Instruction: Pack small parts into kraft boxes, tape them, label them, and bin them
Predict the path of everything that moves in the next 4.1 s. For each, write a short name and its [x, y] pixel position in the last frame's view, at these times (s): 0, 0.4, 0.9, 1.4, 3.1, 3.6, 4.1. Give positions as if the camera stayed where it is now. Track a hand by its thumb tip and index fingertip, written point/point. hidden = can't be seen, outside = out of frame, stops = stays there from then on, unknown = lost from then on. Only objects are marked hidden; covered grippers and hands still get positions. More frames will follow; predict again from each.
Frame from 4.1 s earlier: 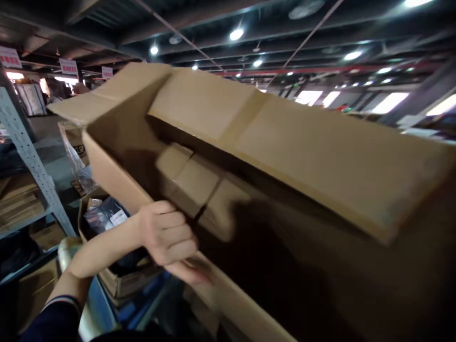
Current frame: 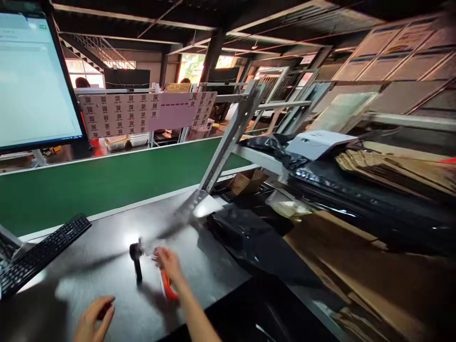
small clear bag with dark part: [148, 251] [91, 302] [97, 305] [96, 322] [85, 311] [89, 308] [83, 278]
narrow clear plastic parts bag: hidden hidden hidden hidden [106, 305] [106, 304] [133, 273]
left hand: [112, 308]/[116, 303] [95, 295]/[87, 313] [98, 302]/[95, 318] [94, 308]/[91, 326] [91, 290]/[92, 300] [94, 293]/[93, 301] [84, 265]/[79, 274]
right hand: [154, 250]/[152, 256] [86, 312]/[90, 321] [94, 313]/[96, 322] [95, 315]/[100, 323] [100, 309]/[101, 297] [102, 305]/[101, 299] [130, 274]/[134, 279]

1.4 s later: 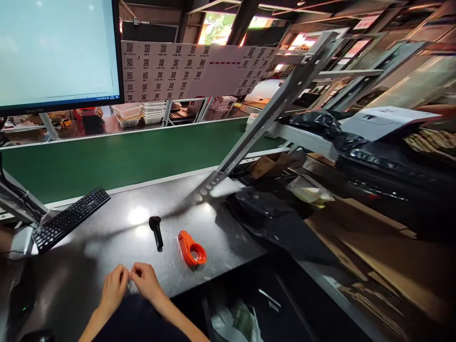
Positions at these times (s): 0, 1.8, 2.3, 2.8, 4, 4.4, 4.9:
small clear bag with dark part: [130, 278] [121, 270] [123, 268] [111, 243] [113, 233] stops
narrow clear plastic parts bag: hidden [137, 266] [138, 265] [162, 241] [150, 262] [145, 254] [142, 245]
left hand: [128, 268]/[125, 281] [125, 253]/[124, 261] [126, 256]/[124, 262] [111, 232]/[106, 240] [147, 251]/[144, 258] [143, 248]/[143, 254] [128, 242]/[128, 251]
right hand: [128, 273]/[132, 279] [134, 269]/[132, 259] [135, 266]/[132, 261] [160, 242]/[162, 246] [154, 243]/[150, 257] [144, 256]/[142, 250] [153, 247]/[154, 252]

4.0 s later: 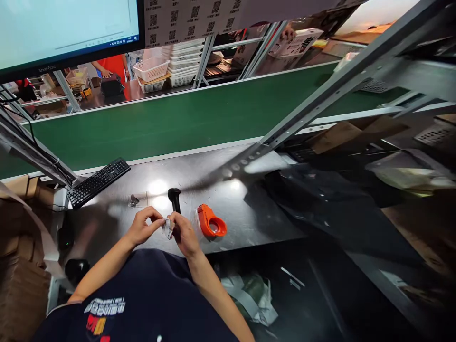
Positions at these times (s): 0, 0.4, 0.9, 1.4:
narrow clear plastic parts bag: [168, 228] [163, 221] [161, 213] [128, 218]
left hand: [165, 219]/[163, 224] [161, 216]/[161, 221] [147, 209]/[147, 217] [119, 219]/[121, 223]
right hand: [173, 213]/[168, 224] [162, 223]/[160, 218] [172, 216]/[173, 221] [136, 214]/[137, 219]

